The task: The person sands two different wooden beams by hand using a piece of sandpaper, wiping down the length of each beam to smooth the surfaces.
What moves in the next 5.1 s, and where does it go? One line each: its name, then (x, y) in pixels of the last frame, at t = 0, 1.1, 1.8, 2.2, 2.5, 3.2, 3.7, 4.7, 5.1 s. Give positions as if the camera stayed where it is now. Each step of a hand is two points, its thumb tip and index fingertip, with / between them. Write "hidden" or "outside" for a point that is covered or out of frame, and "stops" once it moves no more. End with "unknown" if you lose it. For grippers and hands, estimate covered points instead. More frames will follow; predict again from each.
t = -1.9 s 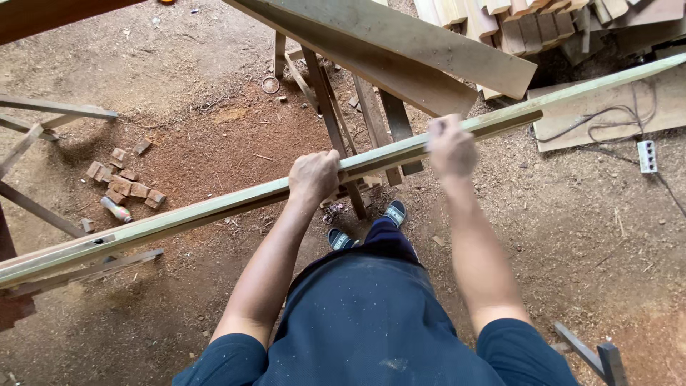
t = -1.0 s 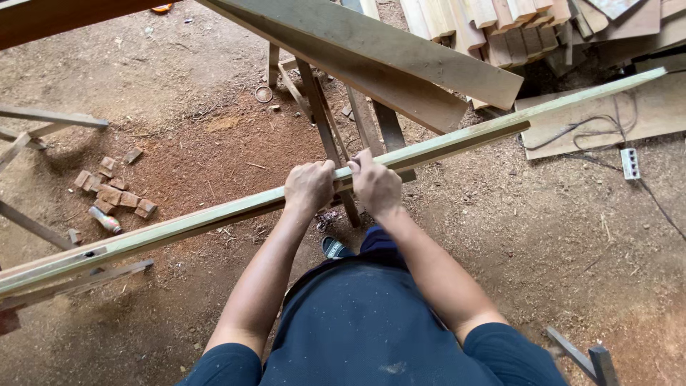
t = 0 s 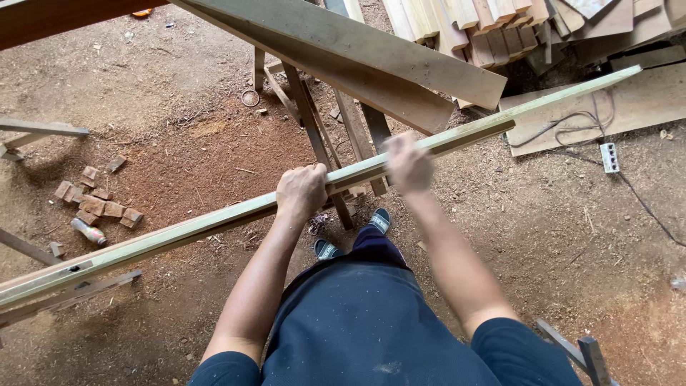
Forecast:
folded piece of sandpaper: (392, 147) (396, 152) (366, 163) (424, 149) (393, 157) (428, 154) (407, 159) (352, 172) (378, 155)
right hand: (393, 140)/(392, 148) (399, 144)/(397, 153) (370, 156)/(373, 163) (421, 145)/(415, 154) (398, 147)/(398, 158) (424, 141)/(424, 150) (410, 143)/(410, 151) (357, 163)/(359, 173) (383, 146)/(383, 158)

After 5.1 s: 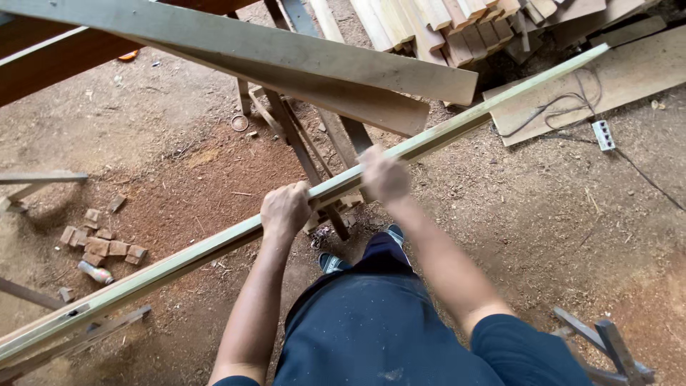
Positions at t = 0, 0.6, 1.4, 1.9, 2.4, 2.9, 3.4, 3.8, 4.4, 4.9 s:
folded piece of sandpaper: (367, 160) (487, 132) (481, 107) (479, 97) (476, 98) (480, 121) (443, 137) (458, 134) (461, 141) (486, 136)
left hand: (309, 193)/(301, 198) (353, 202)/(330, 176) (449, 189)/(451, 160) (474, 181)/(476, 157) (484, 181)/(481, 156) (402, 164)/(397, 158) (390, 165)/(389, 167) (393, 172)/(388, 171) (393, 167)/(390, 169) (404, 164)/(388, 170)
right hand: (371, 150)/(373, 162) (482, 129)/(492, 121) (476, 107)/(482, 100) (476, 101)/(477, 100) (473, 104)/(471, 102) (473, 121)/(480, 106) (452, 146)/(447, 133) (458, 136)/(462, 129) (465, 151)/(474, 119) (524, 119)/(487, 115)

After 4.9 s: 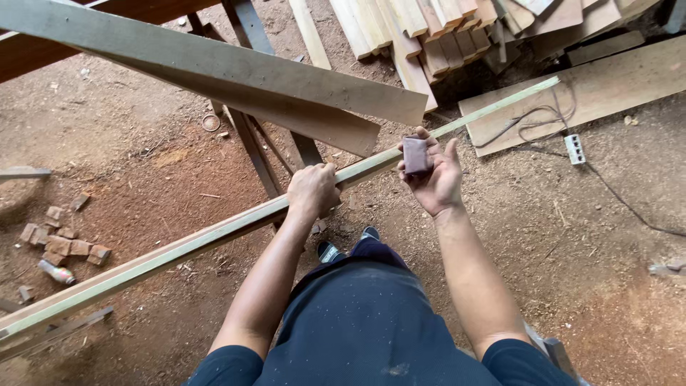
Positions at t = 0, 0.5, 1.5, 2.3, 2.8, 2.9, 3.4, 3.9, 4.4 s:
folded piece of sandpaper: (415, 155) (389, 154) (372, 157) (362, 167) (364, 167) (366, 173) (411, 150) (428, 148) (433, 150)
left hand: (341, 179)/(325, 184) (337, 179)/(325, 184) (341, 182)/(327, 182) (325, 179)/(321, 184) (323, 183)/(322, 186) (324, 184)/(321, 187) (323, 182)/(320, 183) (332, 180)/(325, 182) (337, 180)/(325, 185)
right hand: (447, 142)/(418, 135) (388, 161)/(396, 147) (388, 171)/(370, 147) (367, 180)/(353, 160) (364, 179)/(358, 158) (378, 178)/(371, 159) (398, 163)/(394, 141) (419, 144)/(422, 126) (430, 148)/(431, 123)

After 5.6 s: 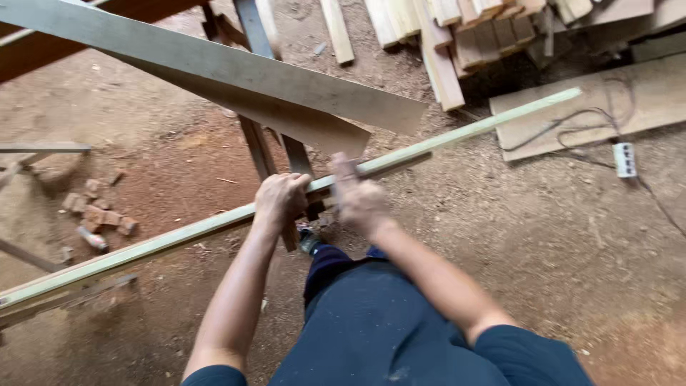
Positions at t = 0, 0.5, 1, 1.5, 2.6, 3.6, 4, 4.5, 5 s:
folded piece of sandpaper: (341, 175) (364, 168) (375, 164) (400, 160) (411, 158) (375, 175) (446, 160) (419, 163) (427, 169)
left hand: (300, 185)/(304, 189) (298, 178)/(294, 189) (294, 182)/(294, 189) (292, 180)/(293, 188) (286, 178)/(288, 189) (289, 185)/(284, 190) (295, 203)/(285, 199) (399, 180)/(397, 135) (396, 163)/(387, 165)
right hand: (351, 182)/(341, 158) (374, 168)/(370, 143) (385, 158)/(382, 138) (405, 159)/(406, 132) (414, 156)/(412, 131) (385, 169)/(380, 146) (458, 156)/(463, 132) (422, 164)/(418, 147) (442, 159)/(435, 145)

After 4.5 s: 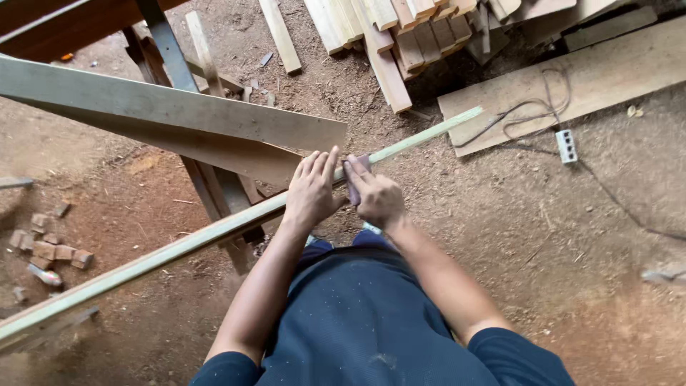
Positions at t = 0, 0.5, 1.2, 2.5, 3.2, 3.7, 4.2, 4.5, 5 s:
folded piece of sandpaper: (356, 177) (364, 182) (447, 135) (381, 173) (413, 160) (444, 141) (456, 133) (447, 139) (437, 148)
left hand: (341, 195)/(331, 151) (336, 177)/(328, 180) (337, 178)/(319, 184) (330, 181)/(316, 184) (329, 186)/(310, 190) (323, 185)/(307, 190) (325, 187)/(308, 190) (322, 186)/(307, 188) (317, 187)/(306, 193)
right hand: (358, 177)/(354, 160) (376, 170)/(369, 156) (436, 132)/(439, 112) (390, 167)/(384, 144) (424, 151)/(415, 135) (430, 145)/(434, 133) (442, 134)/(444, 120) (434, 140)/(437, 125) (420, 149)/(418, 135)

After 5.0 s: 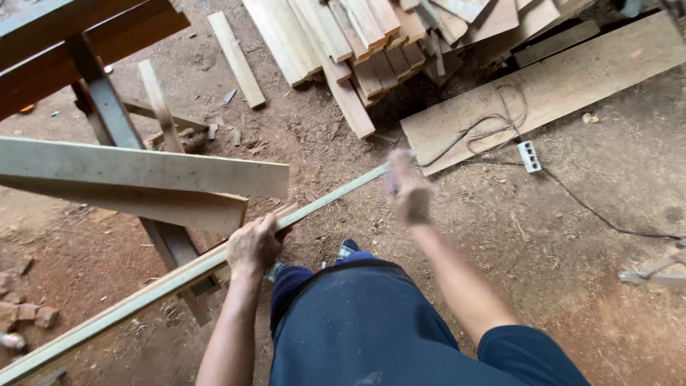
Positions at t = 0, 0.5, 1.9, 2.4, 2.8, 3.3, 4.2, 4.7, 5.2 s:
folded piece of sandpaper: (396, 173) (392, 175) (389, 182) (379, 178) (364, 191) (405, 159) (339, 194) (387, 166) (378, 173)
right hand: (379, 176)/(376, 161) (384, 175)/(383, 161) (387, 174)/(385, 157) (376, 181)/(374, 168) (378, 184)/(373, 168) (400, 159)/(390, 151) (349, 188)/(343, 187) (379, 168)/(372, 154) (379, 172)/(371, 160)

